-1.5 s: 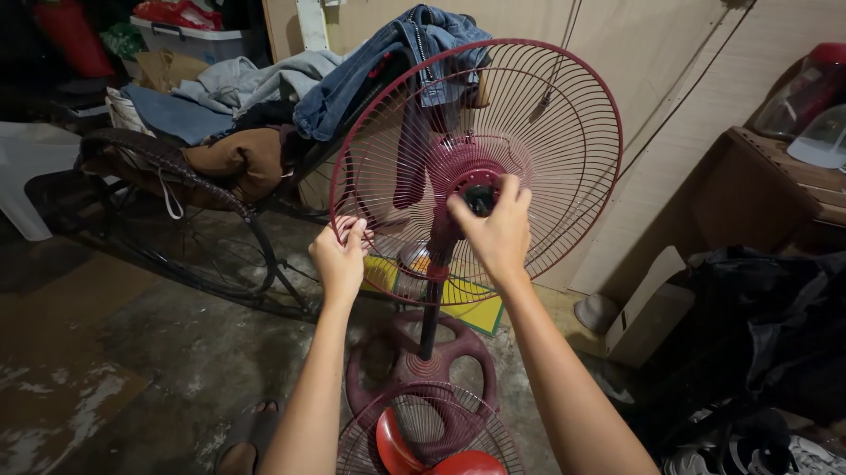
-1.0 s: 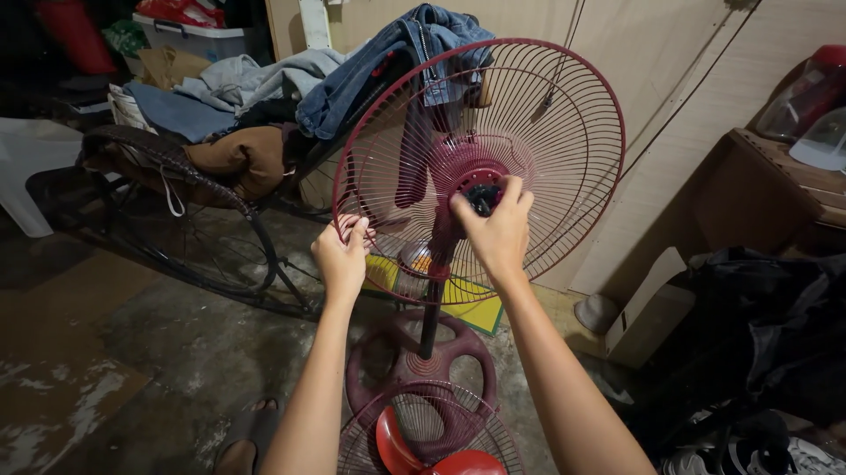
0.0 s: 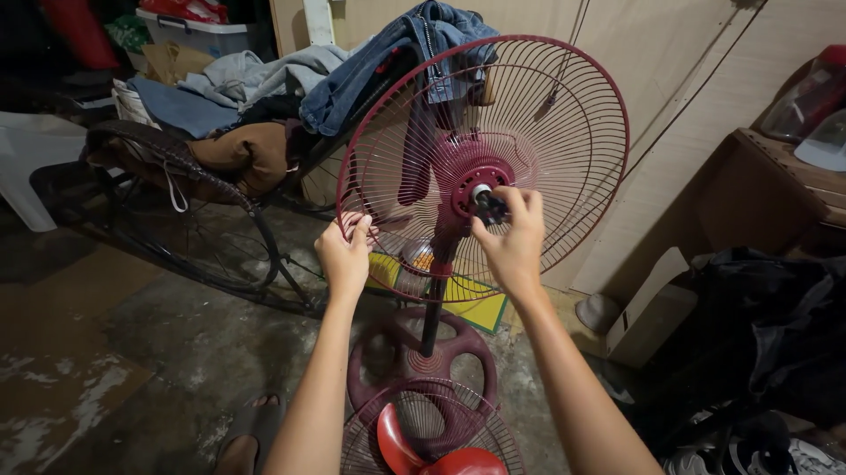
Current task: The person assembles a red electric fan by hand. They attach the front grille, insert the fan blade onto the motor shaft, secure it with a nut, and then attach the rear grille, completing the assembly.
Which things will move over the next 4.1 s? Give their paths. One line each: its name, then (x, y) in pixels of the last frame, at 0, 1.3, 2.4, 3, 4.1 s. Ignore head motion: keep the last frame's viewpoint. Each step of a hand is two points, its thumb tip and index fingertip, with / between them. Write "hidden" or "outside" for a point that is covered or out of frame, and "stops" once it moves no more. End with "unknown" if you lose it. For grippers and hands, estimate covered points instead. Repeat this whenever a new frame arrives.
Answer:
red wire rear fan grille: (482, 170) (499, 230) outside stops
black plastic lock nut: (490, 207) (684, 308) outside outside outside
left hand: (367, 218)/(366, 217) (347, 284)/(350, 282) outside outside outside
right hand: (475, 218)/(492, 193) (645, 289)/(646, 290) outside/(537, 471) outside outside

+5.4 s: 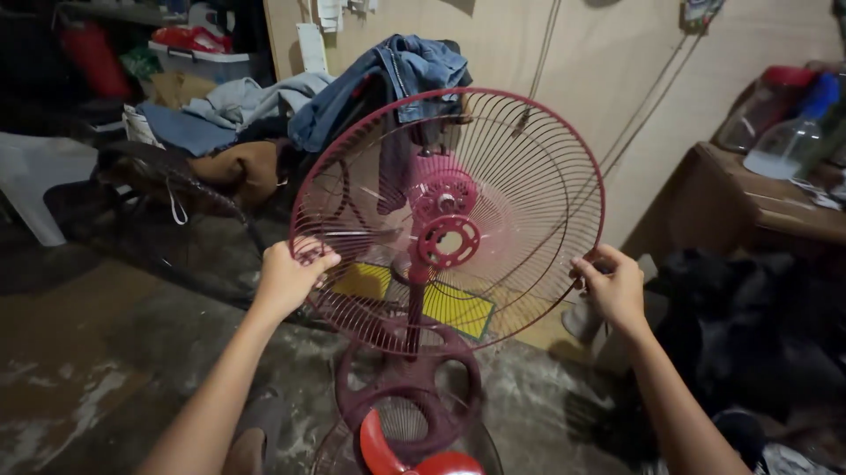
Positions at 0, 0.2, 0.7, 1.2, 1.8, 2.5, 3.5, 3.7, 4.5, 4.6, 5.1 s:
red wire rear fan grille: (448, 224) (449, 204) (443, 184) (443, 184) (445, 181) (451, 177) stops
black plastic lock nut: (601, 265) (590, 242) (573, 222) (576, 214) (571, 221) (574, 224) (463, 219) (451, 210) (450, 203) stops
left hand: (334, 257)/(328, 258) (343, 233)/(336, 233) (345, 214)/(339, 213) (348, 217)/(342, 215) (346, 213)/(339, 208) (446, 231)/(442, 175) (447, 223)/(446, 175) (440, 224)/(447, 175) stops
right hand: (576, 260)/(579, 264) (566, 236)/(568, 241) (551, 218)/(554, 221) (552, 212)/(555, 217) (546, 216)/(550, 222) (555, 217)/(564, 226) (449, 234)/(472, 200) (441, 222)/(460, 196) (447, 217)/(442, 187) (438, 220)/(447, 186) (445, 219)/(444, 188)

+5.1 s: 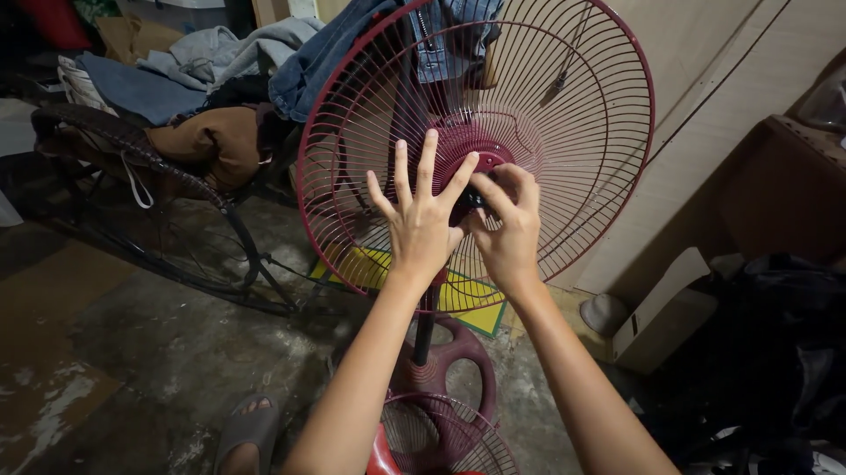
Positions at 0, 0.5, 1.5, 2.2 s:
right hand: (471, 214)/(472, 174) (457, 204)/(494, 187) (468, 195)/(508, 193) (463, 203)/(512, 183)

